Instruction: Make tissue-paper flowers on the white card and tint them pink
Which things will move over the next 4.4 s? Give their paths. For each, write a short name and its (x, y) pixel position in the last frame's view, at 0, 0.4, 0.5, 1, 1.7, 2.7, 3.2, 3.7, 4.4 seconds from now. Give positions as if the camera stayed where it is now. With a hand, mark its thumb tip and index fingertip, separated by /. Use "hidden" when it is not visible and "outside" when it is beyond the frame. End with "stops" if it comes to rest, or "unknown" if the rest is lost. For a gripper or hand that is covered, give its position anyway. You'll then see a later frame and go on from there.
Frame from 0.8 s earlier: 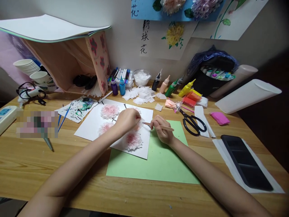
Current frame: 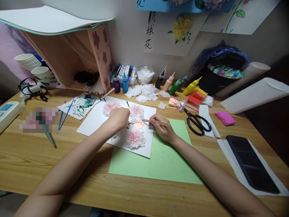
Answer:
wooden craft stick: (156, 122) (155, 119) (154, 117) (155, 119) (156, 118) (153, 118) (170, 102) (164, 108) (164, 117)
white tissue square: (162, 105) (162, 105) (162, 105) (162, 105) (162, 105) (162, 105) (162, 105) (160, 110) (149, 117)
left hand: (125, 124)/(126, 124) (126, 125)/(130, 125) (125, 125)/(128, 126) (124, 124)/(128, 126) (125, 125)/(127, 125) (124, 124)/(127, 125) (124, 125)/(127, 125) (124, 125)/(127, 125) (143, 122)/(143, 121)
right hand: (152, 119)/(151, 126) (150, 115)/(149, 123) (150, 111)/(149, 120) (151, 115)/(150, 123) (151, 114)/(149, 123) (149, 115)/(148, 123) (167, 105)/(162, 106) (161, 113)/(162, 113) (154, 118)/(157, 120)

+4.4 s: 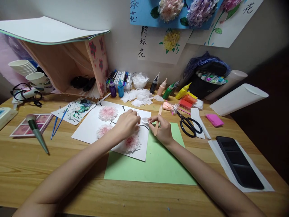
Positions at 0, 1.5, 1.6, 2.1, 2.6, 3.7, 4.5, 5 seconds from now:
wooden craft stick: (158, 121) (152, 128) (152, 127) (150, 128) (143, 116) (152, 125) (151, 117) (148, 125)
white tissue square: (144, 121) (138, 126) (137, 126) (135, 126) stops
left hand: (138, 126)/(138, 125) (133, 122)/(134, 124) (133, 122)/(133, 124) (125, 121)/(125, 120) (116, 124)/(120, 126) stops
right hand: (149, 122)/(151, 124) (150, 123)/(145, 130) (150, 123)/(145, 130) (147, 125)/(144, 130) (138, 110)/(139, 122) (149, 118)/(145, 126) (153, 107)/(147, 119) (144, 119)/(142, 128)

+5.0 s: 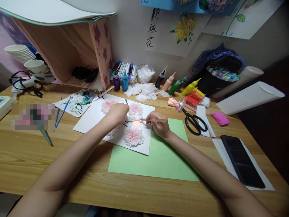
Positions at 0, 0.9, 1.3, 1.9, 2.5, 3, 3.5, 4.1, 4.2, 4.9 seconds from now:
wooden craft stick: (154, 120) (154, 116) (150, 108) (148, 101) (147, 98) (155, 93) (163, 97) (177, 102) (177, 104) (180, 105)
pile of white tissue squares: (143, 91) (143, 91) (143, 91) (143, 91) (140, 90) (142, 90) (148, 95) (158, 102) stops
right hand: (150, 114)/(147, 123) (153, 107)/(147, 118) (150, 98)/(145, 112) (146, 98)/(145, 102) (144, 98)/(142, 97) (148, 99)/(150, 92) unknown

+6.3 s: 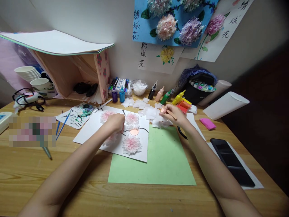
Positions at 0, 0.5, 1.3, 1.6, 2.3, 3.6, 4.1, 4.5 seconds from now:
wooden craft stick: (171, 114) (172, 113) (168, 118) (166, 115) (150, 129) (146, 126) (151, 128) (149, 127)
white tissue square: hidden hidden (145, 118) (134, 128) (139, 131) stops
left hand: (120, 132)/(123, 131) (120, 131)/(122, 131) (147, 115)/(145, 117) (131, 126)/(130, 127) (137, 128)/(136, 131) (122, 129)/(124, 130) stops
right hand: (160, 114)/(165, 113) (160, 114)/(165, 113) (156, 122)/(164, 119) (160, 109)/(157, 116) (144, 125)/(146, 131) (142, 123)/(145, 132) (146, 122)/(146, 132) (143, 122)/(144, 131)

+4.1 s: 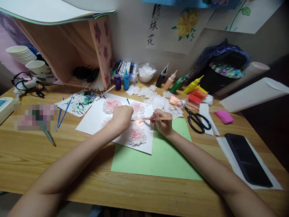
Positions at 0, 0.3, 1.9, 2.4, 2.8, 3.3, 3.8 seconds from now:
wooden craft stick: (158, 119) (156, 118) (158, 116) (154, 121) (156, 113) (155, 117) (154, 111)
right hand: (153, 113)/(152, 123) (149, 112)/(149, 122) (155, 108)/(151, 119) (148, 117)/(151, 126) (154, 103)/(150, 115) (150, 111)/(150, 122) (149, 103)/(148, 115)

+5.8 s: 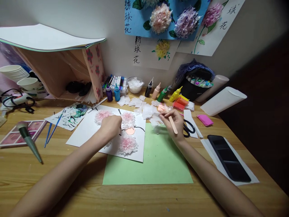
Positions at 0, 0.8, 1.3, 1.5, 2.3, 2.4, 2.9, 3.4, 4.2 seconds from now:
wooden craft stick: (172, 122) (151, 129) (151, 128) (152, 126) (153, 129) (151, 130) (148, 128) (151, 126) (147, 127)
white tissue square: (158, 119) (138, 127) (138, 127) (138, 125) (132, 130) stops
left hand: (117, 130)/(119, 131) (136, 124)/(133, 127) (138, 125)/(134, 128) (137, 123)/(133, 126) (117, 131)/(119, 132) stops
right hand: (160, 116)/(166, 117) (140, 134)/(146, 128) (141, 126)/(146, 125) (142, 125)/(146, 126) (153, 122)/(146, 132) (149, 123)/(144, 133) (144, 121)/(141, 131) (149, 117)/(145, 129) (144, 120)/(142, 132)

